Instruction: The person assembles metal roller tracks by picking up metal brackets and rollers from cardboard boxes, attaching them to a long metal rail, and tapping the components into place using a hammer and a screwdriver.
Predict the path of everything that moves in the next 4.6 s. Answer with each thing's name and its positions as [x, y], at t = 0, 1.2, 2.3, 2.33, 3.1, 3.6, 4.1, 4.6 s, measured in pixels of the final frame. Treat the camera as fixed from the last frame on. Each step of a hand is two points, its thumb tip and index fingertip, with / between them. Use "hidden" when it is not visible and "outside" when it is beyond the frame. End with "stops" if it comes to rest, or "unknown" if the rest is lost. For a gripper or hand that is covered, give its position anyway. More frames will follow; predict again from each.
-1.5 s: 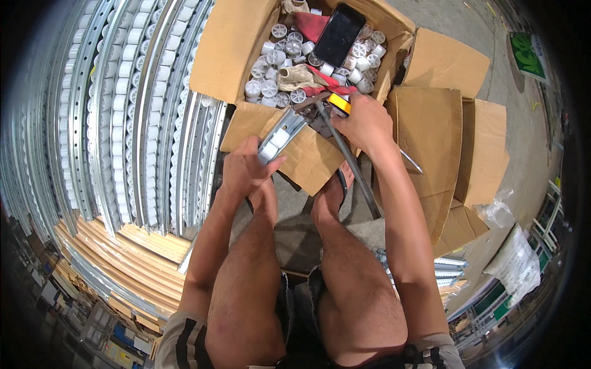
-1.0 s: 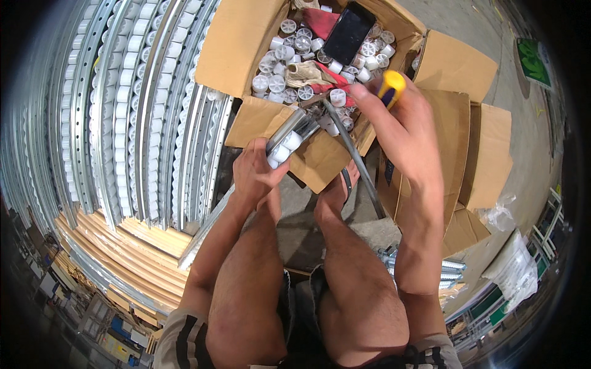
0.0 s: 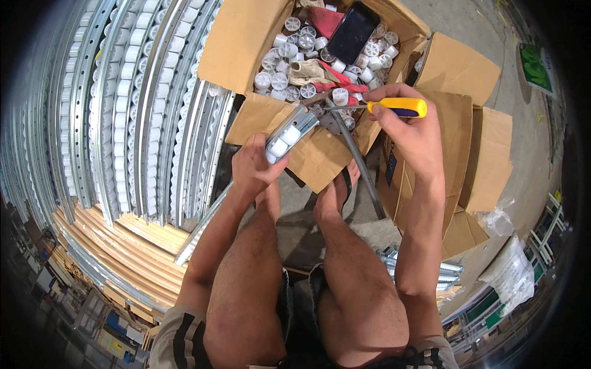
metal roller track rail: [273, 153] [267, 148] [231, 179] stops
yellow and blue screwdriver: [374, 107] [412, 92] [343, 86] [350, 88] [393, 140] [410, 143] [399, 133] [351, 129]
white plastic roller: hidden hidden hidden hidden hidden [378, 73] [347, 97] [313, 108]
small metal axle pin: hidden hidden hidden hidden hidden [394, 125] [362, 111] [300, 113]
left hand: [287, 157]/[267, 140] [282, 153]/[263, 140] [272, 104]/[262, 93] [279, 95]/[270, 84] [393, 52]/[392, 45] [368, 62]/[375, 60] [341, 106]/[341, 80] [314, 125]/[309, 96]
right hand: [375, 108]/[372, 100] [393, 71]/[396, 81] [341, 97]/[345, 90] [346, 98]/[351, 91] [381, 138]/[380, 142] [391, 132]/[391, 128] [370, 121]/[372, 115] [331, 129]/[343, 123]

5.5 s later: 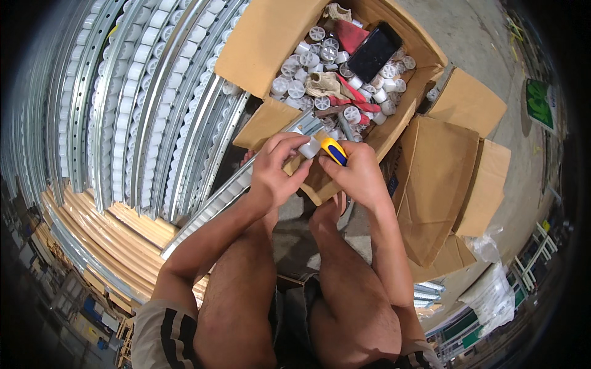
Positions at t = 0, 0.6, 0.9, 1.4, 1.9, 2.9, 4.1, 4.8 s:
yellow and blue screwdriver: [338, 156] [343, 143] [334, 139] [328, 117] [331, 123] [328, 121] [375, 157] [374, 149]
white plastic roller: [310, 148] [314, 144] [313, 141] [308, 123] [310, 123] [305, 131] [311, 124] [312, 125]
left hand: [308, 163]/[307, 138] [311, 157]/[308, 135] [308, 157]/[306, 134] [307, 138]/[304, 117] [308, 135]/[300, 115] [311, 139]/[304, 117] [313, 134]/[314, 106] [312, 136]/[313, 113]
right hand: [322, 161]/[331, 158] [324, 152]/[328, 141] [323, 146]/[331, 135] [321, 127]/[325, 115] [318, 128]/[328, 118] [320, 125]/[324, 113] [375, 159]/[377, 152] [374, 158]/[376, 142]

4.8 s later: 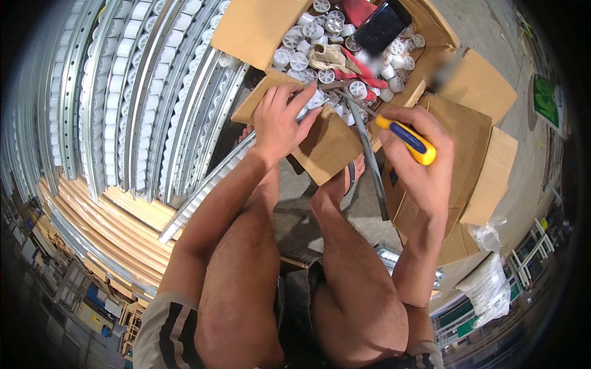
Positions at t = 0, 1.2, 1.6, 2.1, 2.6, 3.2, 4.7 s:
yellow and blue screwdriver: [386, 125] [389, 139] [375, 136] [360, 133] [350, 150] [374, 146] [378, 153]
left hand: [316, 110]/[318, 86] [318, 110]/[316, 84] [316, 112]/[318, 83] [315, 111]/[321, 81] [312, 113]/[326, 85] [321, 111]/[321, 84] [322, 115]/[306, 88]
right hand: [386, 135]/[388, 118] [393, 153]/[395, 132] [380, 151]/[379, 129] [361, 144]/[363, 126] [345, 162]/[347, 144] [375, 157]/[376, 139] [380, 166]/[380, 146]

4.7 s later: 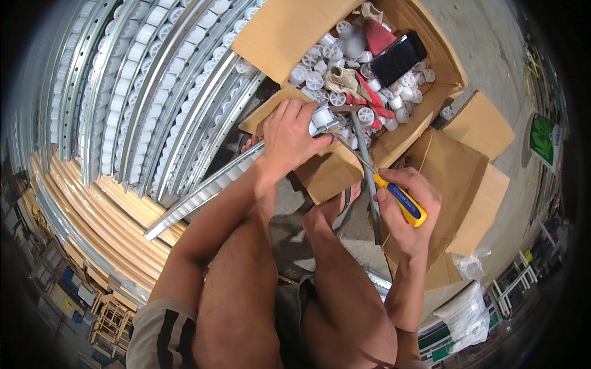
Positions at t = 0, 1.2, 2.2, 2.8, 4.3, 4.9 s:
metal roller track rail: [242, 163] [241, 165] [246, 163] [252, 159] [251, 139] [260, 158]
yellow and blue screwdriver: [381, 182] [380, 172] [363, 186] [388, 201] [358, 135] [358, 135]
white plastic roller: [322, 117] [322, 116] [323, 118] [320, 117] [289, 104] [301, 123]
left hand: [328, 136]/[317, 108] [324, 121]/[317, 106] [326, 124]/[317, 110] [319, 119]/[313, 107] [266, 148]/[254, 124] [271, 165]/[268, 139]
right hand: [381, 193]/[384, 175] [380, 185]/[381, 166] [354, 194]/[357, 176] [373, 208]/[384, 190] [423, 197]/[431, 199] [434, 215]/[435, 216]

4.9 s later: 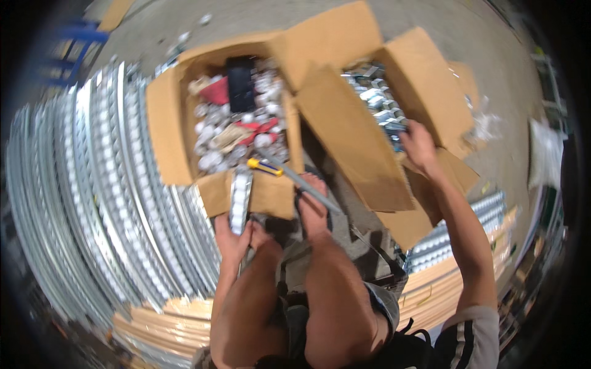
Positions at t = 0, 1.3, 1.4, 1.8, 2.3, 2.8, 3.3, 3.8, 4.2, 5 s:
metal roller track rail: [237, 225] [232, 237] [231, 237] [233, 228] [221, 234] [215, 235] [208, 245] stops
hammer with metal handle: [297, 180] [297, 180] [297, 180] [297, 180] [297, 180] [297, 180] [297, 180] [286, 169] [290, 152] [269, 113]
white plastic roller: [241, 184] [239, 195] [237, 195] [236, 184] [232, 179] hidden hidden hidden hidden hidden
metal end bracket: hidden [228, 169] [227, 170] [231, 160] [235, 157] [225, 171] [218, 178] [222, 166] stops
left hand: [249, 223]/[232, 211] [240, 237]/[221, 231] [239, 237]/[220, 230] [240, 228]/[225, 220] [247, 178]/[223, 178] [241, 177]/[213, 181] [234, 181]/[210, 178] stops
right hand: [402, 132]/[406, 131] [234, 168]/[230, 153] [232, 168]/[228, 153] [229, 159]/[228, 149] [227, 153]/[228, 145] [211, 158]/[218, 150] [195, 164]/[216, 153] [303, 180]/[309, 171] [316, 166]/[323, 167] [305, 136]/[301, 139]

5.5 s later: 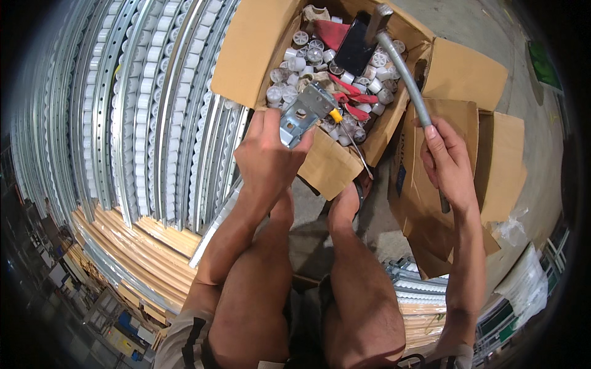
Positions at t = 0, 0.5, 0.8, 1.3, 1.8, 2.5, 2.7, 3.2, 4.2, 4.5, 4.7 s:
hammer with metal handle: [416, 97] [338, 67] [323, 63] [313, 50] [316, 54] [321, 53] [317, 57] [345, 57] [408, 116] [419, 107] [397, 125]
metal end bracket: [306, 113] [307, 120] [307, 125] [305, 122] [308, 120] [306, 122] [306, 121] [311, 115] stops
left hand: [309, 132]/[283, 115] [311, 141]/[285, 125] [314, 143]/[285, 120] [314, 140]/[283, 129] [314, 141]/[290, 131] [313, 139]/[287, 129] [313, 138]/[287, 127] [315, 134]/[291, 113] [307, 136]/[287, 113] stops
right hand: [425, 130]/[414, 136] [327, 112]/[348, 103] [316, 100]/[332, 94] [312, 96]/[333, 89] [313, 99]/[337, 92] [315, 97]/[333, 91] [315, 97]/[333, 91] [337, 79]/[348, 86] [419, 156]/[425, 154] [421, 153]/[426, 155] [409, 160]/[419, 161]

